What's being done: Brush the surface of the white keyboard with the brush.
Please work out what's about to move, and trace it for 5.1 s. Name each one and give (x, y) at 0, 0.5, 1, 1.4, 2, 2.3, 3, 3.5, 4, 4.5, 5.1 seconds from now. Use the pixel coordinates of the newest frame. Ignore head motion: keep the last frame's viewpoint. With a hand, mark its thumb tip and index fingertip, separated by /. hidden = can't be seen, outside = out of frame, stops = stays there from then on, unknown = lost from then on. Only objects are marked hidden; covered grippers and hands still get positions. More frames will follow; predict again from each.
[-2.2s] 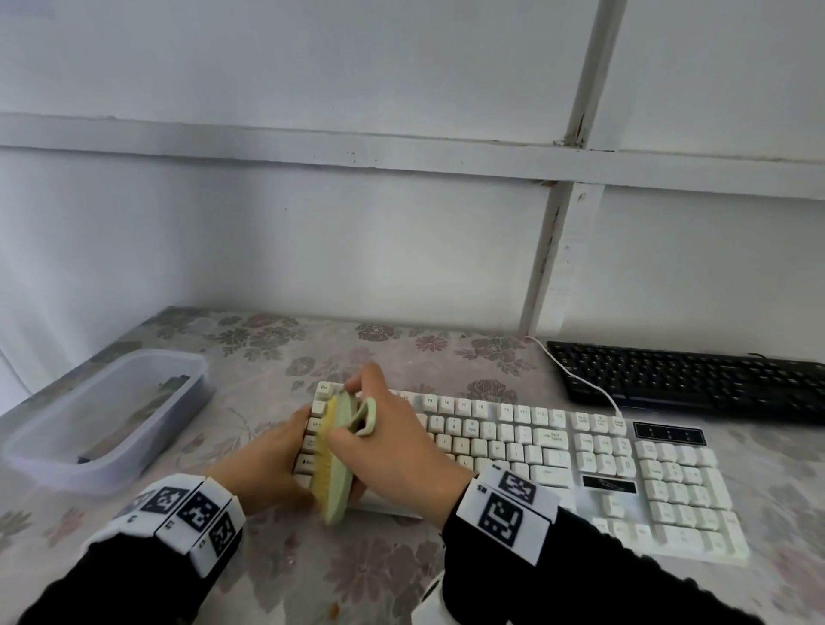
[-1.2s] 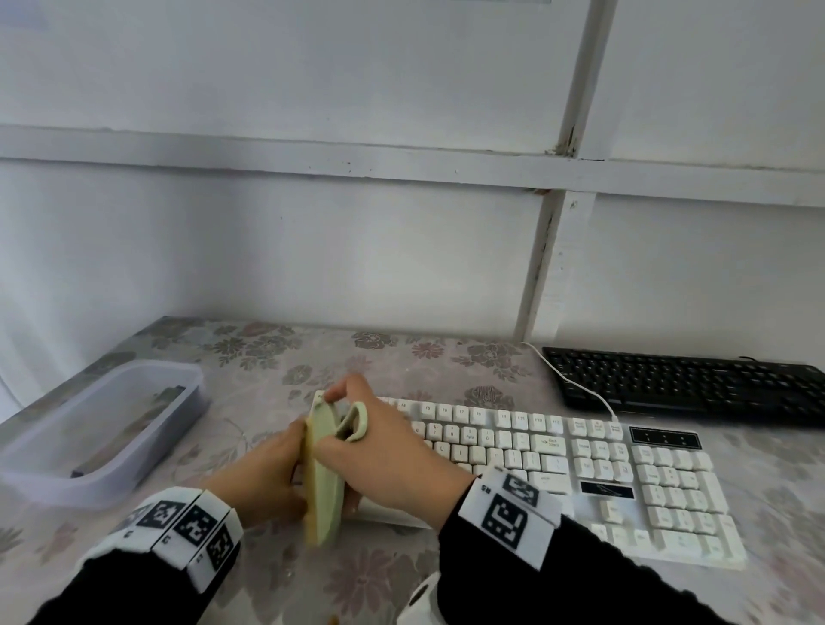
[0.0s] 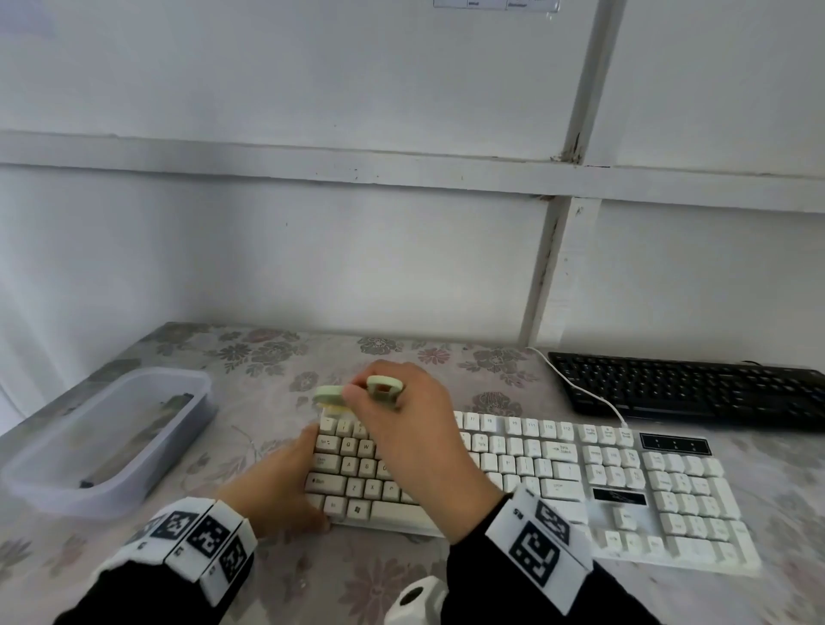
pale green brush with yellow bristles: (351, 397) (369, 394) (356, 400) (438, 401) (480, 419) (486, 417) (607, 431) (651, 433) (773, 426) (331, 417) (346, 419)
left hand: (338, 515)/(339, 416) (338, 514)/(340, 412) (337, 520)/(341, 418) (338, 514)/(346, 411) (339, 514)/(358, 426) (337, 518)/(357, 429) (339, 520)/(355, 425) (335, 527)/(352, 411) (336, 515)/(348, 424) (344, 514)/(351, 432) (338, 516)/(341, 428)
right hand: (336, 382)/(336, 399) (359, 381)/(369, 402) (345, 386)/(356, 401) (438, 380)/(447, 396) (482, 405)/(492, 420) (493, 404)/(500, 416) (616, 416)/(621, 426) (660, 418)/(675, 432) (768, 409)/(777, 418) (327, 400)/(336, 407) (343, 406)/(346, 405)

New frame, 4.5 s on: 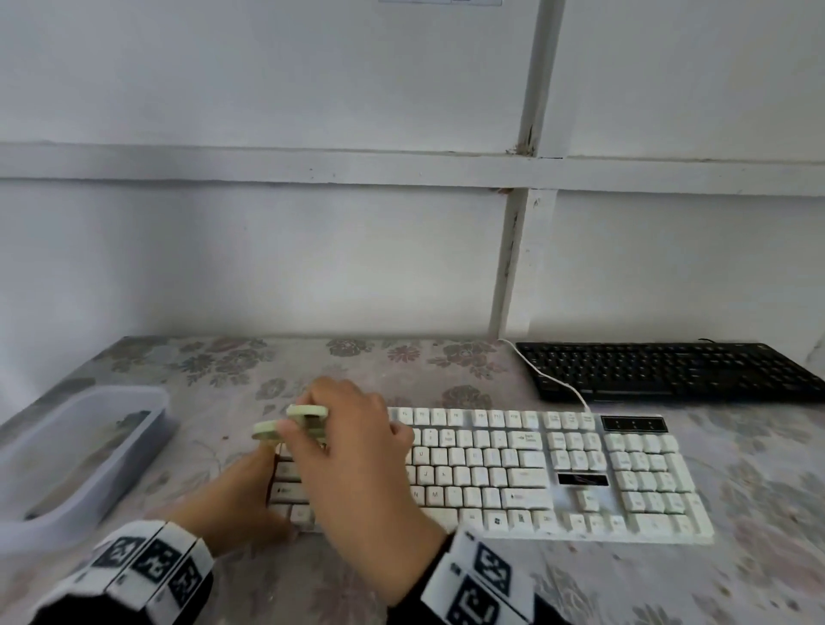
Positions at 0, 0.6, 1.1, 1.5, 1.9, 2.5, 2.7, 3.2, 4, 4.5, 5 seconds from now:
pale green brush with yellow bristles: (284, 425) (301, 426) (377, 432) (441, 444) (454, 441) (516, 436) (556, 435) (582, 440) (666, 441) (707, 416) (297, 466)
left hand: (311, 522)/(316, 438) (305, 524)/(306, 434) (302, 525)/(306, 423) (303, 528)/(314, 433) (300, 526)/(310, 425) (304, 528)/(315, 433) (301, 530)/(318, 433) (298, 538)/(306, 430) (299, 538)/(318, 435) (305, 529)/(314, 430) (309, 524)/(327, 436)
right hand: (278, 409)/(289, 415) (297, 414)/(301, 412) (378, 414)/(386, 423) (445, 436)/(448, 444) (456, 431)/(457, 434) (528, 427)/(535, 439) (575, 423)/(581, 434) (603, 429)/(608, 441) (686, 427)/(696, 436) (709, 400)/(712, 409) (290, 456)/(292, 444)

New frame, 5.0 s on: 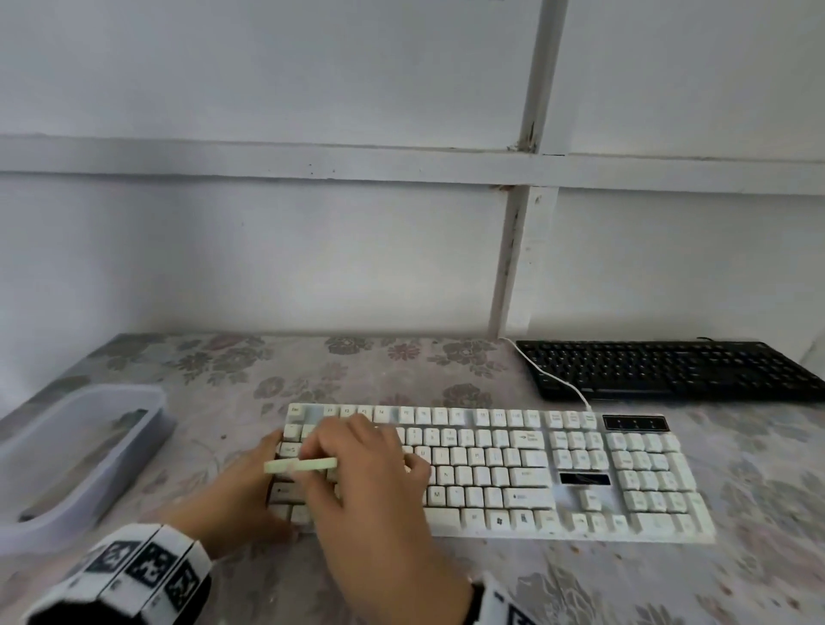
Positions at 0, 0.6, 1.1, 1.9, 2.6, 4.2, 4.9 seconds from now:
pale green brush with yellow bristles: (299, 466) (297, 465) (387, 459) (465, 459) (534, 465) (711, 466) (300, 478)
left hand: (310, 525)/(328, 436) (316, 504)/(321, 438) (305, 525)/(314, 431) (304, 526)/(315, 432) (304, 537)/(315, 434) (299, 548)/(328, 432) (311, 521)/(309, 440)
right hand: (292, 457)/(294, 444) (293, 453)/(295, 443) (387, 448)/(398, 452) (463, 464)/(468, 463) (539, 464)/(550, 461) (743, 461)/(753, 465) (297, 467)/(307, 463)

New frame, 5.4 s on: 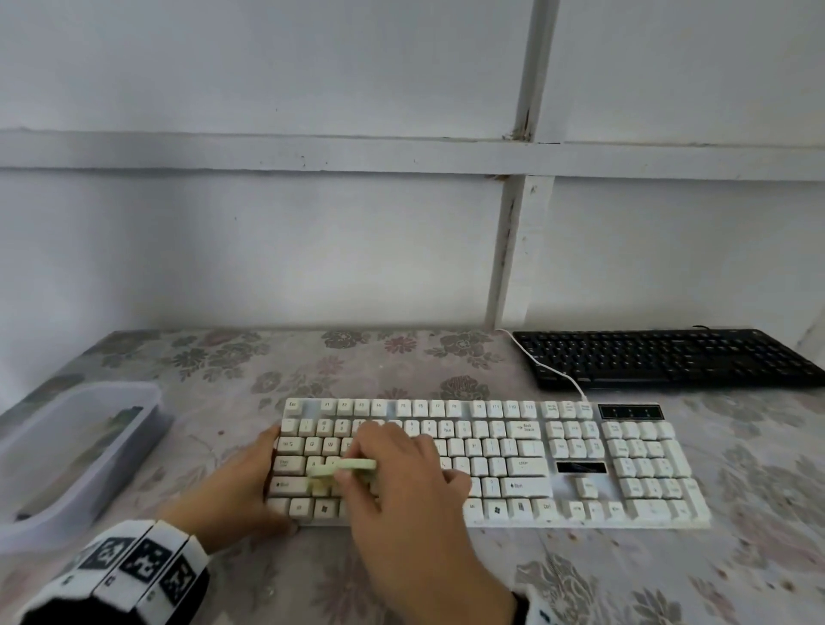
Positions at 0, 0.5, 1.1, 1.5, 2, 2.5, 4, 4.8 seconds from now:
pale green brush with yellow bristles: (335, 470) (319, 472) (371, 482) (433, 480) (495, 474) (514, 484) (639, 475) (690, 479)
right hand: (331, 462)/(339, 457) (312, 465)/(319, 454) (374, 480)/(389, 460) (430, 484)/(440, 457) (496, 492)/(498, 459) (525, 497)/(531, 483) (644, 477)/(660, 483) (714, 483)/(721, 484)

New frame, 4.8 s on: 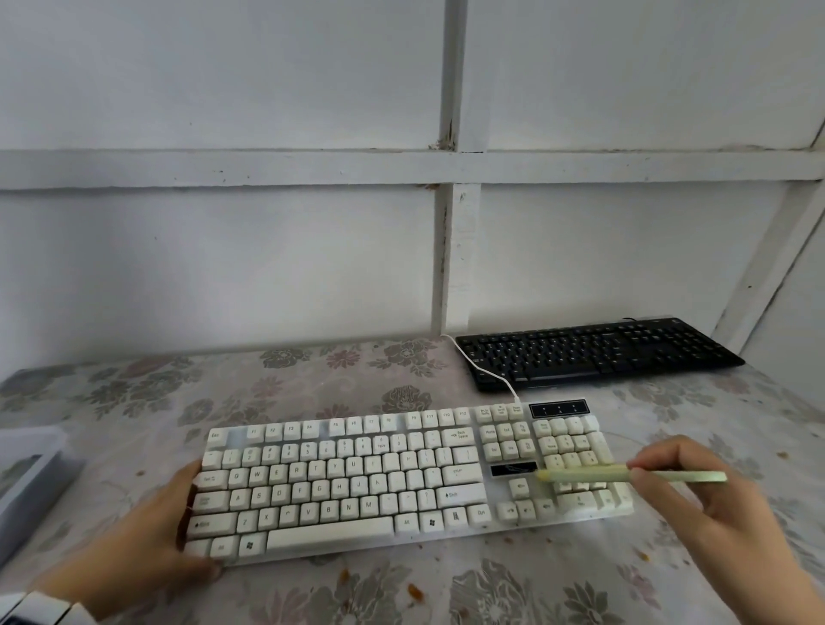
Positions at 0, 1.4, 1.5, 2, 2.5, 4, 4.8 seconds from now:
pale green brush with yellow bristles: (606, 474) (427, 498) (337, 518) (200, 548) (226, 539) (454, 503) (556, 498)
left hand: (218, 585)/(229, 461) (228, 573)/(241, 454) (224, 573)/(239, 452) (244, 552)/(246, 458) (239, 561)/(245, 449) (224, 573)/(243, 442) (226, 574)/(238, 448)
right hand: (628, 475)/(631, 477) (426, 508)/(431, 490) (337, 541)/(336, 522) (201, 573)/(220, 538) (229, 560)/(241, 531) (464, 504)/(460, 506) (573, 499)/(572, 504)

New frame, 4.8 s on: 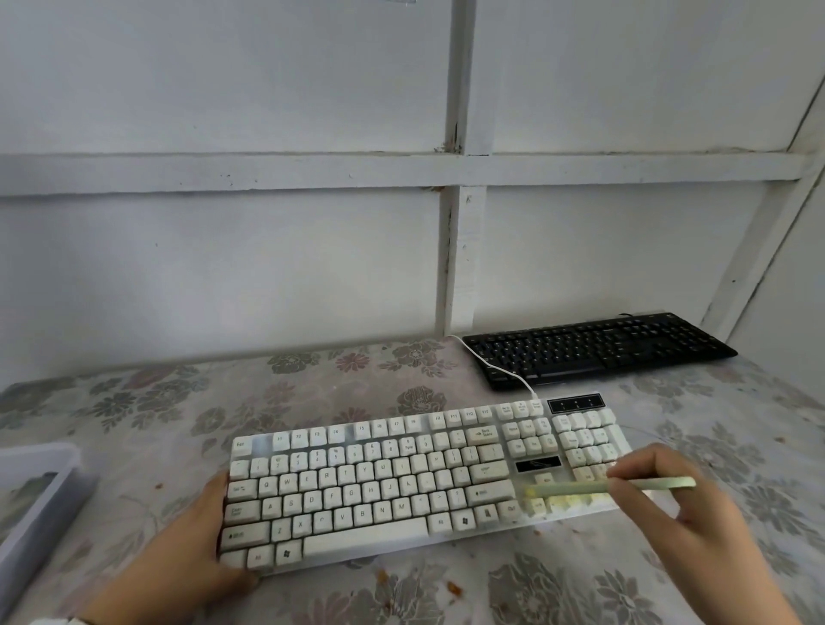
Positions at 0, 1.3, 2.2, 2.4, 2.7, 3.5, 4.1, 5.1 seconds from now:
pale green brush with yellow bristles: (589, 488) (610, 447) (397, 499) (345, 544) (294, 598) (275, 601) (328, 586) (484, 551)
right hand: (603, 488)/(608, 493) (623, 417)/(606, 407) (405, 527)/(395, 481) (313, 588)/(293, 564) (301, 569)/(268, 555) outside/(283, 617) (309, 617)/(320, 615) (500, 571)/(492, 562)

